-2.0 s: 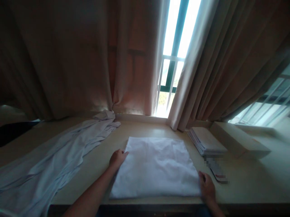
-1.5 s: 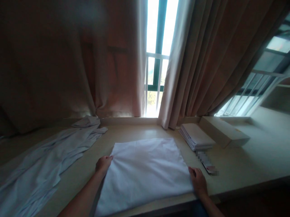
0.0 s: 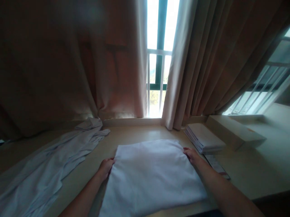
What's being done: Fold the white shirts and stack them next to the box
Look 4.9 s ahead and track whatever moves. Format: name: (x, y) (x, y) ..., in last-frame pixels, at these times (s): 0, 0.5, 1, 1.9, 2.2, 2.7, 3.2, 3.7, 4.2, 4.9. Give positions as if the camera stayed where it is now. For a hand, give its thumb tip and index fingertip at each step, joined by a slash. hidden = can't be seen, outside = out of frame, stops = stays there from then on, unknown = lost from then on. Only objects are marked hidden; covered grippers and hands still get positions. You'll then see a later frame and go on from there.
left hand: (117, 160)/(117, 159) (118, 157)/(115, 160) (128, 182)/(127, 168) (125, 188)/(122, 173) (125, 188)/(122, 173) unknown
right hand: (183, 151)/(183, 148) (181, 146)/(182, 148) (172, 162)/(172, 152) (180, 163)/(182, 155) (181, 163)/(183, 154) (136, 198)/(140, 178) (177, 182)/(179, 169) (182, 179)/(185, 168) (189, 160)/(191, 156) (185, 156)/(187, 152)

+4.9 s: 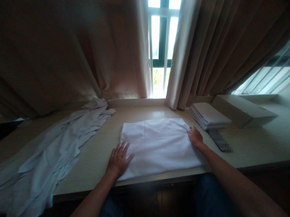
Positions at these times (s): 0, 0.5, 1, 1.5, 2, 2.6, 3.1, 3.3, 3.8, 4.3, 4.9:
left hand: (132, 155)/(129, 144) (132, 154)/(129, 144) (133, 154)/(130, 144) (135, 151)/(132, 141) (135, 151)/(132, 141) (147, 151)/(149, 140) (161, 157)/(153, 145) (139, 157)/(130, 148) (137, 157)/(127, 149) (121, 152)/(115, 150) (123, 153)/(120, 154)
right hand: (188, 131)/(190, 128) (179, 146)/(181, 139) (179, 146)/(182, 138) (144, 162)/(148, 148) (170, 159)/(171, 146) unknown

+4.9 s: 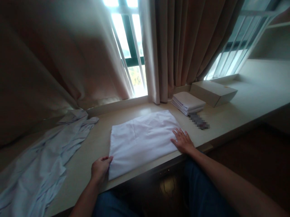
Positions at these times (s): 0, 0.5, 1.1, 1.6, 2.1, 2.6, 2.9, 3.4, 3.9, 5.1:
left hand: (113, 157)/(111, 158) (112, 154)/(106, 151) (137, 156)/(131, 147) (131, 157)/(124, 149) (131, 158)/(125, 149) (131, 157)/(125, 149) (131, 157)/(125, 149) (131, 159)/(125, 150) (129, 160)/(121, 150) (130, 160)/(120, 151)

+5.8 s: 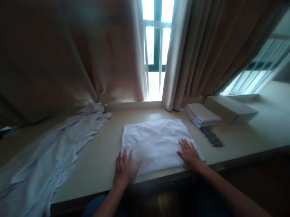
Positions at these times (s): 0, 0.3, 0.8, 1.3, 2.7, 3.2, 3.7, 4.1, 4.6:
left hand: (140, 161)/(132, 150) (141, 160)/(139, 149) (202, 168)/(207, 158) unknown
right hand: (178, 153)/(178, 142) (190, 156)/(191, 147) (197, 155)/(197, 145) (186, 150)/(188, 141) (173, 124)/(178, 119) (184, 160)/(186, 149) (148, 165)/(150, 152) (171, 157)/(171, 146) unknown

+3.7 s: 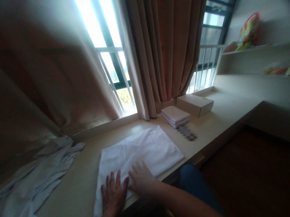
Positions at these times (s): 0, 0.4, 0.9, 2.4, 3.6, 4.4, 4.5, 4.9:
left hand: (126, 179)/(120, 170) (125, 181)/(117, 174) (125, 181)/(116, 175) (127, 181)/(117, 175) (126, 181)/(117, 175) (154, 187)/(150, 167) (155, 191)/(148, 168) (154, 194)/(149, 170)
right hand: (128, 188)/(130, 172) (152, 168)/(152, 156) unknown

